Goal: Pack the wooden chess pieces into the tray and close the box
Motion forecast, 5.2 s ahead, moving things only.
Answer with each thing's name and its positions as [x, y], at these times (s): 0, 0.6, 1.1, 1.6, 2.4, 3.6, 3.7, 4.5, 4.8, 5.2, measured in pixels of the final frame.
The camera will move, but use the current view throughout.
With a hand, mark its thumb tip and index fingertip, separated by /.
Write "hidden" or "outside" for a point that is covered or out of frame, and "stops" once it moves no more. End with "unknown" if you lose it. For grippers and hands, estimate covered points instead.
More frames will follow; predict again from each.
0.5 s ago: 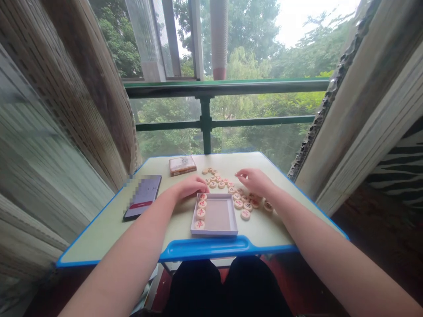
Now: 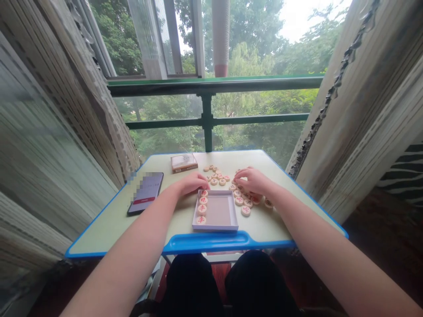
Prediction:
shallow white box tray: [215, 210] [215, 210] [215, 210] [215, 210] [215, 210] [220, 203] stops
left hand: [204, 186]/[209, 189] [204, 186]/[209, 189] [205, 186]/[209, 190] [205, 187]/[209, 190] [202, 184]/[203, 186] stops
right hand: [236, 179]/[233, 182] [240, 179]/[237, 177] [237, 178]/[236, 176] [239, 177]/[239, 176] [233, 180]/[231, 178] [228, 185]/[226, 181] [228, 185]/[226, 181] [241, 177]/[240, 175] stops

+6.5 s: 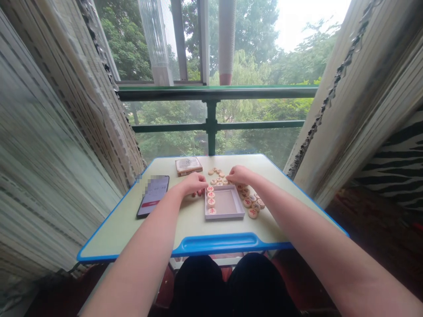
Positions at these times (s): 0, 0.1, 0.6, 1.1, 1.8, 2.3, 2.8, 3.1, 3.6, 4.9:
round wooden chess piece: [229, 179] [231, 173] [221, 200] [223, 201] [221, 199] [213, 207] [212, 209] [212, 209] [212, 209] [213, 213]
right hand: [228, 177]/[230, 180] [230, 174]/[232, 177] [221, 192]/[225, 195] [224, 201]/[224, 197] [224, 202]/[222, 198] [218, 212]/[215, 208] [219, 212]/[213, 211] [219, 210]/[213, 211] [217, 210]/[213, 211] [258, 181]/[251, 182]

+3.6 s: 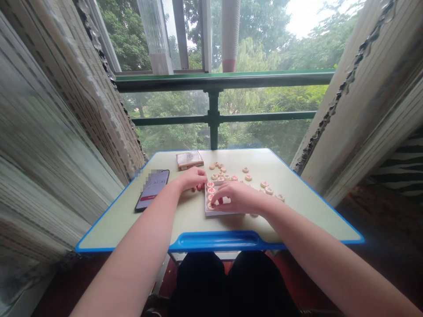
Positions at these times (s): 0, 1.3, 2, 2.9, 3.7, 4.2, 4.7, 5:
right hand: [216, 207]/[213, 207] [262, 177]/[254, 177] [264, 182]/[261, 183] [254, 184]/[254, 182] [253, 180]/[253, 176] [254, 181]/[256, 180] [250, 181]/[247, 181] [251, 178]/[251, 177]

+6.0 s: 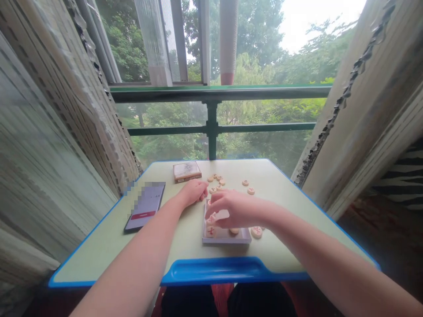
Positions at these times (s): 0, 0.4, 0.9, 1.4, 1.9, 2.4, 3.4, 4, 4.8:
round wooden chess piece: [211, 232] [211, 230] [222, 221] stops
round wooden chess piece: [233, 231] [234, 230] [234, 228] [235, 225] [231, 225] [230, 223] [210, 230] stops
left hand: [208, 183]/[206, 195] [209, 184]/[207, 195] [208, 185]/[206, 195] [208, 185]/[206, 195] [209, 186]/[206, 195] [208, 184]/[206, 195] [205, 187]/[206, 195] [205, 189]/[206, 195] [210, 193]/[208, 197]
right hand: [220, 223]/[209, 220] [219, 233]/[210, 232] [233, 227]/[228, 223] [239, 227]/[235, 223] [235, 225]/[230, 225] [233, 226]/[231, 221] [214, 233]/[212, 234] [213, 231]/[208, 235] [231, 188]/[229, 190]

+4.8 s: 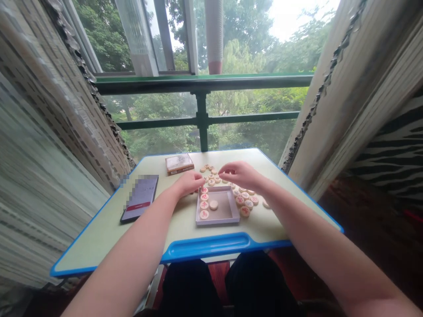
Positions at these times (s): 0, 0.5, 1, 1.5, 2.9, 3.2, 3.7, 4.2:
left hand: [203, 182]/[201, 186] [205, 184]/[199, 189] [205, 179]/[199, 187] [198, 176]/[203, 173] [199, 172]/[202, 173] [197, 175]/[202, 172] [202, 175]/[200, 173] [210, 175]/[204, 174]
right hand: [222, 175]/[220, 177] [260, 175]/[255, 172] [258, 178]/[255, 177] [251, 177]/[246, 176] [221, 174]/[221, 174] [223, 171]/[220, 173] [228, 168]/[224, 170] [212, 169]/[211, 170]

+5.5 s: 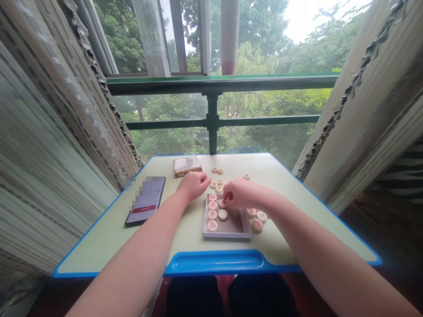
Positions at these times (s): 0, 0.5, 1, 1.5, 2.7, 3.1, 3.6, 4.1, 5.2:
round wooden chess piece: [223, 215] [223, 215] [223, 215] [222, 213] [229, 214] [230, 213] [230, 214] [231, 212] [228, 200]
left hand: [210, 177]/[203, 186] [211, 184]/[205, 192] stops
right hand: [228, 203]/[226, 202] [225, 201]/[224, 199] [226, 201]/[224, 198] [221, 215]/[225, 210] [237, 218]/[228, 211] [239, 215]/[228, 208] [237, 219]/[229, 207] [238, 217]/[227, 206] [228, 201]/[223, 195]

